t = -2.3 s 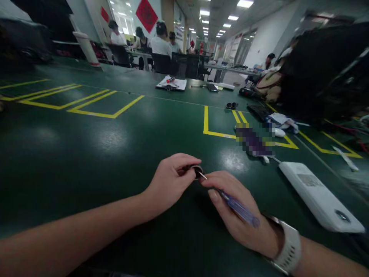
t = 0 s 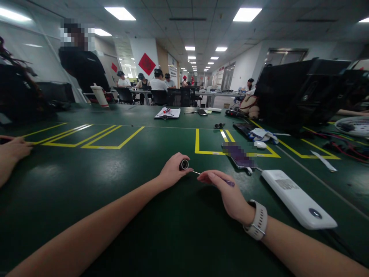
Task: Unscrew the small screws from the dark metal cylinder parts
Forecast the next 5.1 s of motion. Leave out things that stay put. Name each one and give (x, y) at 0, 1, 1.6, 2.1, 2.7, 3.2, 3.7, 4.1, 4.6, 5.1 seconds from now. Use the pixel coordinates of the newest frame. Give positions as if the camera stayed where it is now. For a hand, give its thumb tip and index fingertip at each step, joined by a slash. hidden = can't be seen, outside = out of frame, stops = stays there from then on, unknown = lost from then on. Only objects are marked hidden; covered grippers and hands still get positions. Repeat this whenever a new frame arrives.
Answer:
purple-handled screwdriver: (218, 178) (207, 171) stops
dark metal cylinder part: (184, 164) (182, 169) (180, 168) (180, 167) (181, 168) (181, 168) (181, 168) (181, 169) (181, 168) (182, 171)
left hand: (192, 170)/(189, 162) (188, 170)/(185, 172) (188, 167)/(183, 170) (189, 167)/(184, 170) (188, 168)/(184, 171) (188, 169)/(184, 171) (187, 169)/(185, 171) (187, 172)/(185, 172) (188, 169)/(184, 170) (187, 171)/(186, 173)
right hand: (210, 172)/(200, 176) (197, 168)/(193, 170) (195, 171)/(190, 172) (197, 168)/(193, 170) (198, 168)/(193, 169) (197, 169)/(192, 170) (197, 169)/(192, 170) (197, 168)/(192, 169) (200, 167)/(196, 169) (197, 170)/(192, 173)

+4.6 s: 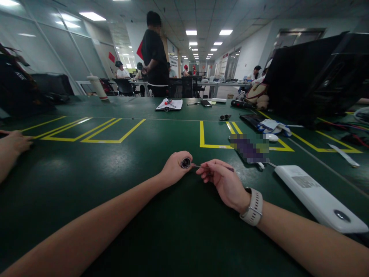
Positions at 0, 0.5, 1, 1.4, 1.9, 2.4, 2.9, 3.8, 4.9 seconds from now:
right hand: (208, 163)/(203, 166) (204, 166)/(200, 169) (207, 165)/(204, 168) (208, 165)/(205, 170) (210, 164)/(207, 169) (209, 164)/(206, 169) (208, 161)/(208, 169) (213, 160)/(211, 167) (204, 166)/(203, 169)

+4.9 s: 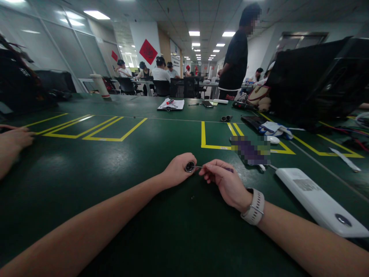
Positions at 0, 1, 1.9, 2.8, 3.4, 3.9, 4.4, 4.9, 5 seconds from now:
right hand: (206, 166)/(205, 169) (206, 166)/(204, 169) (205, 167)/(203, 170) (205, 166)/(203, 169) (204, 169)/(201, 172) (207, 166)/(205, 170) (206, 166)/(204, 169) (203, 170)/(201, 174) (202, 171)/(199, 175)

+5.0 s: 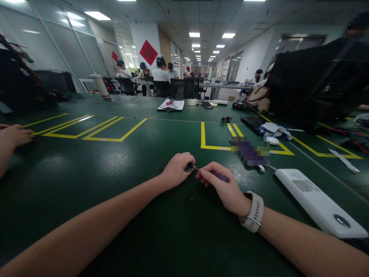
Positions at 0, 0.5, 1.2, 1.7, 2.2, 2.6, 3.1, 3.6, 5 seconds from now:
right hand: (202, 172)/(199, 176) (206, 166)/(204, 170) (205, 167)/(203, 170) (207, 167)/(207, 171) (207, 166)/(206, 171) (201, 172)/(199, 177) (204, 170)/(204, 176) (205, 167)/(205, 174) (206, 167)/(205, 171)

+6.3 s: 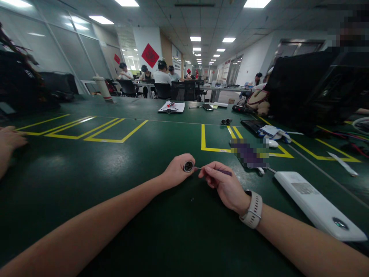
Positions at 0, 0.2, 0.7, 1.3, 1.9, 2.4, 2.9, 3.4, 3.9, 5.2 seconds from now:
purple-handled screwdriver: (216, 171) (215, 172) (215, 171) (216, 170) (217, 168) (218, 169) (218, 170) (219, 170) (218, 172) (240, 153)
left hand: (195, 168)/(192, 170) (195, 168)/(192, 170) (193, 169)/(192, 171) (195, 170)/(192, 171) (196, 169)/(191, 169) (195, 168)/(191, 168) (195, 168)/(191, 168) (197, 171)/(192, 168) (199, 175)/(192, 168) (237, 220)/(243, 195)
right hand: (205, 168)/(205, 172) (205, 169)/(204, 173) (205, 168)/(204, 172) (207, 168)/(206, 171) (210, 166)/(208, 169) (211, 166)/(212, 170) (211, 167)/(213, 172) (211, 167)/(212, 171) (207, 169)/(209, 174) (232, 150)/(233, 152)

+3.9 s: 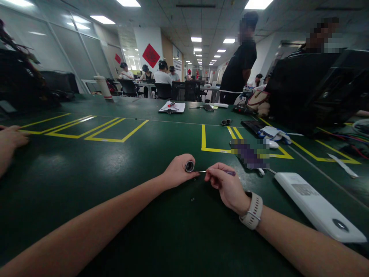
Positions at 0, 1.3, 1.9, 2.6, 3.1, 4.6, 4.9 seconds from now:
purple-handled screwdriver: (219, 172) (241, 154) (243, 153) (240, 154) (237, 155) stops
dark metal cylinder part: (189, 166) (183, 166) (181, 162) hidden hidden (171, 131) hidden
left hand: (199, 175)/(193, 168) (237, 220)/(243, 196) (198, 169)/(200, 167) (153, 147)/(152, 150) (151, 143)/(149, 148) unknown
right hand: (208, 169)/(209, 174) (233, 150)/(234, 152) (234, 150)/(236, 151) (232, 150)/(232, 152) (229, 151)/(228, 153) (226, 148)/(224, 152) (226, 148)/(224, 151)

